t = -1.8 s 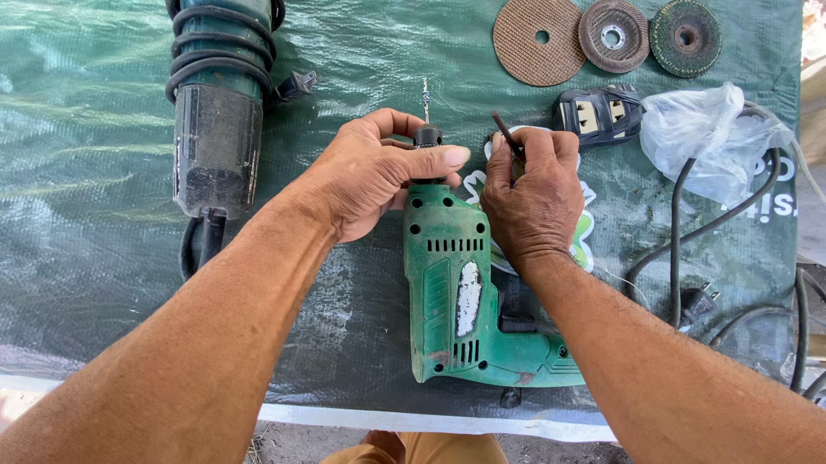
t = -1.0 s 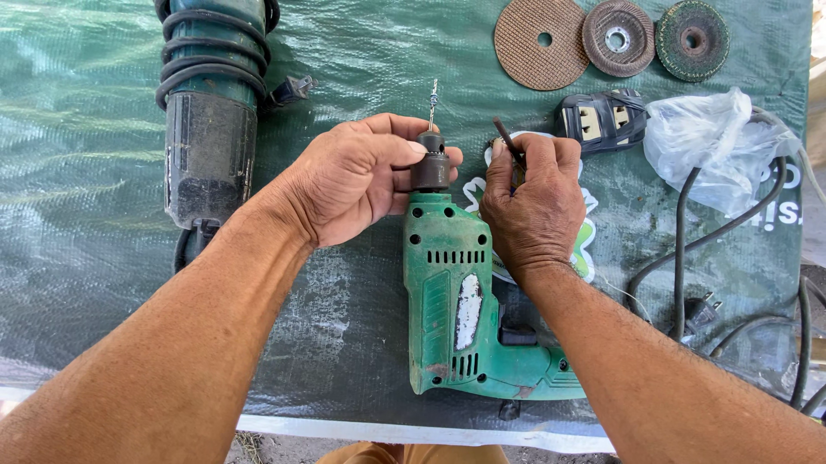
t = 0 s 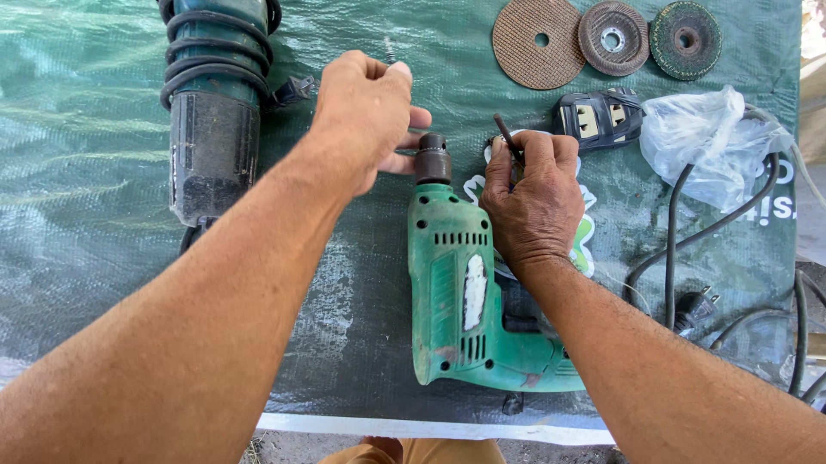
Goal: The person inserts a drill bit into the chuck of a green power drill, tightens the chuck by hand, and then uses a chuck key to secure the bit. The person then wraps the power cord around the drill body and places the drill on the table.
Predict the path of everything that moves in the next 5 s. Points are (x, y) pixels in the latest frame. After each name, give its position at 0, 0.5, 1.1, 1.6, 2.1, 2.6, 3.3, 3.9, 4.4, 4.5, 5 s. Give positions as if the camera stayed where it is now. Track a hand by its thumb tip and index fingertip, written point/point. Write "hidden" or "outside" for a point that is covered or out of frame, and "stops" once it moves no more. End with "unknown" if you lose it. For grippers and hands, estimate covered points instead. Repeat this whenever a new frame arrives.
green power drill: (456, 278) (456, 278) (448, 286) (452, 294) (438, 302) (440, 323) (441, 328) (443, 323) (440, 324) (436, 323) (440, 329)
small metal drill bit: (390, 55) (398, 103) (470, 182) stops
dark metal chuck key: (510, 139) (512, 138) (514, 199) stops
left hand: (401, 66)/(399, 81) (403, 106)/(367, 97) (429, 159)/(438, 175) (450, 190)/(425, 173) (440, 192)/(433, 181) (428, 207)/(436, 184) (424, 182)/(432, 188) (425, 182)/(424, 186) (431, 200)/(433, 189) (439, 209)/(414, 192) (436, 211)/(435, 199)
right hand: (496, 146)/(513, 146) (498, 145)/(515, 145) (466, 253)/(525, 211) (433, 268)/(468, 259) (403, 292)/(458, 267) (401, 318)/(449, 263) (393, 226)/(407, 222) (400, 219)/(407, 213) (401, 250)/(426, 212) (389, 288)/(410, 246) (396, 294)/(413, 249)

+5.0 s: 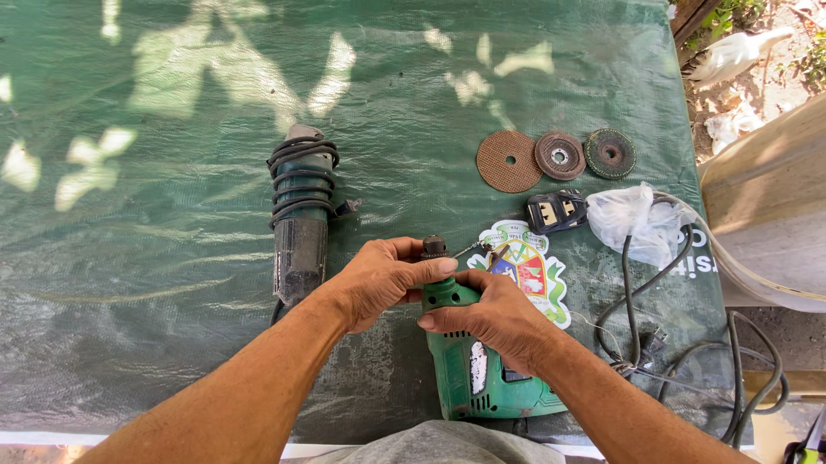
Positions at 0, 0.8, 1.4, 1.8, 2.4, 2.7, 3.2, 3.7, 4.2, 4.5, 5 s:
green power drill: (462, 353) (456, 349) (477, 245) (467, 245) (466, 270) (460, 275) (455, 273) (453, 269) (457, 253) (459, 249) (461, 246)
left hand: (448, 266)/(446, 261) (459, 264)/(442, 259) (471, 122)/(472, 120) (453, 109)/(476, 129) (458, 188)/(456, 182) (457, 205)/(446, 200) (445, 183)/(448, 209) (439, 181)/(450, 205) (465, 159)/(464, 175) (452, 162)/(461, 180) (455, 180)/(458, 176)
right hand: (426, 327)/(433, 300) (422, 338)/(437, 316) (435, 228)/(447, 213) (422, 226)/(436, 205) (430, 257)/(439, 248) (436, 262)/(473, 258) (423, 272)/(480, 263) (417, 268)/(474, 252) (423, 261)/(489, 222) (428, 257)/(493, 219) (429, 255)/(488, 227)

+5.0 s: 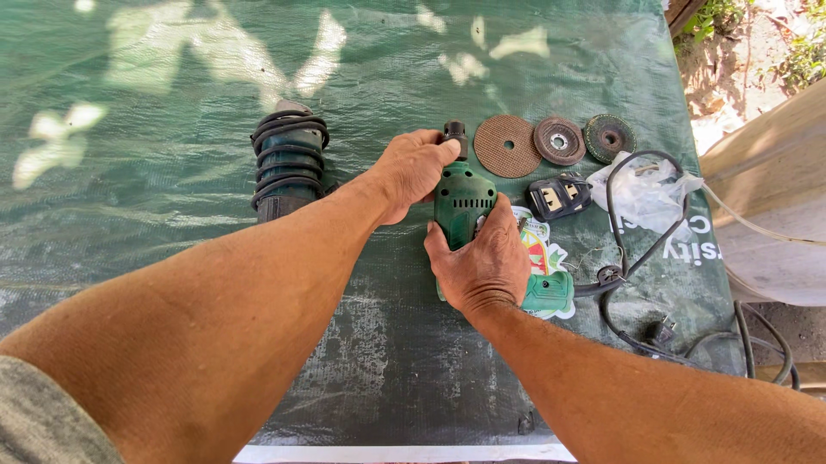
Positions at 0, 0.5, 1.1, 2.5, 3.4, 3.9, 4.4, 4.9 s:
left hand: (461, 148)/(463, 148) (484, 159)/(460, 157) (486, 164)/(444, 153) (491, 161)/(464, 153) (490, 162)/(458, 154) (490, 160)/(462, 152) (486, 163)/(446, 153) (487, 163)/(465, 158)

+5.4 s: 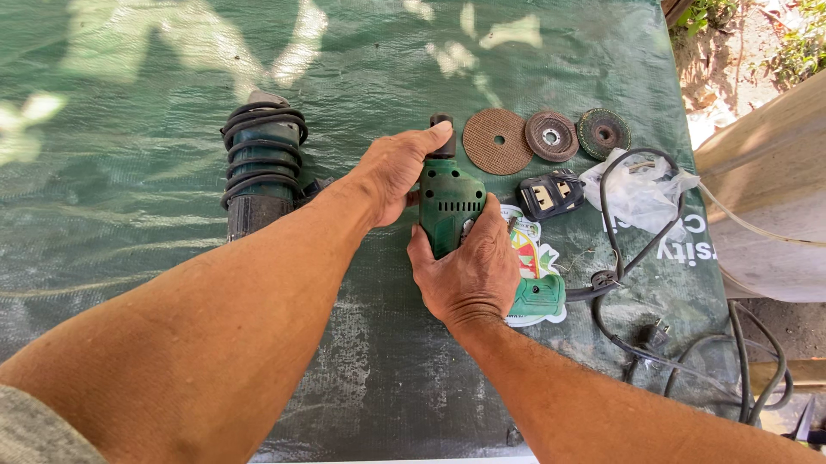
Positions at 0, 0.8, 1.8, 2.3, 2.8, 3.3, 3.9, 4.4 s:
left hand: (446, 126)/(450, 144) (459, 129)/(444, 146) (469, 128)/(446, 147) (454, 122)/(451, 148) (441, 116)/(443, 139) (451, 122)/(441, 135) (456, 117)/(439, 136) (447, 119)/(443, 144)

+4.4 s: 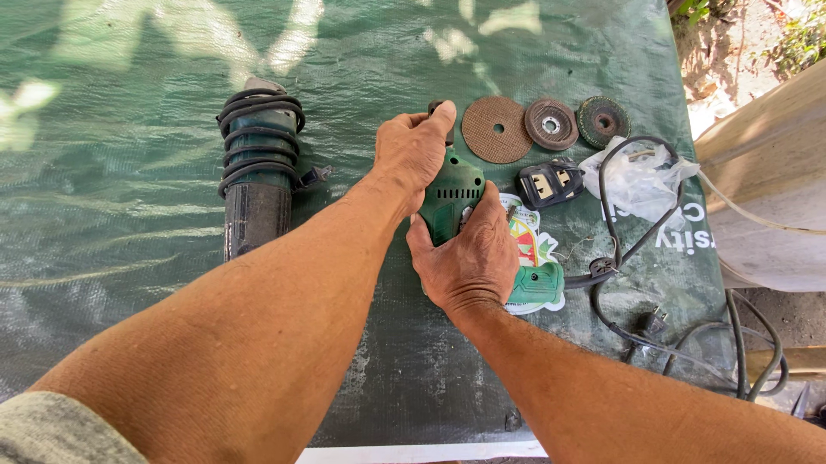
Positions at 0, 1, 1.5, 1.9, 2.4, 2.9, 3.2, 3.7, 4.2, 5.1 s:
left hand: (448, 105)/(444, 130) (460, 115)/(445, 126) (452, 106)/(443, 122) (458, 117)/(436, 114) (469, 132)/(466, 106) (461, 110)/(446, 111) (427, 73)/(445, 127) (462, 117)/(412, 137) (459, 119)/(419, 133) (460, 125)/(421, 135)
right hand: (415, 225)/(492, 183) (415, 223)/(492, 183) (413, 226)/(492, 185) (413, 225)/(492, 184) (416, 236)/(496, 189) (414, 232)/(496, 186) (413, 225)/(494, 181) (418, 221)/(483, 183) (427, 212)/(484, 186) (416, 222)/(484, 184)

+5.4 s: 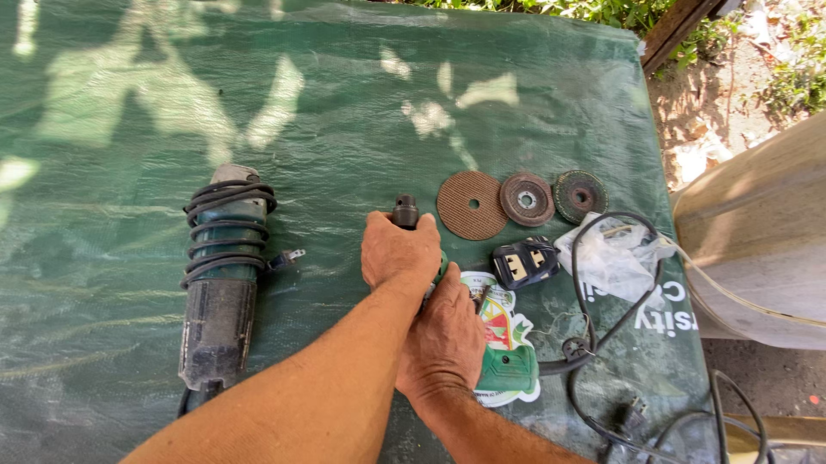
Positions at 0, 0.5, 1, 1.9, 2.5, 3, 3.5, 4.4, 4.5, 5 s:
green power drill: (432, 296) (425, 304) stops
left hand: (431, 218)/(396, 223) (424, 219)/(394, 223) (423, 220)/(383, 221) (422, 200)/(395, 217) (421, 206)/(383, 218) (408, 199)/(392, 217) (406, 199)/(393, 217) (415, 209)/(381, 213) (412, 206)/(384, 213) (412, 200)/(390, 215)
right hand: (383, 312)/(457, 262) (389, 386)/(453, 283) (385, 341)/(449, 312) (385, 339)/(444, 314) (378, 338)/(440, 312) (377, 341)/(445, 321) stops

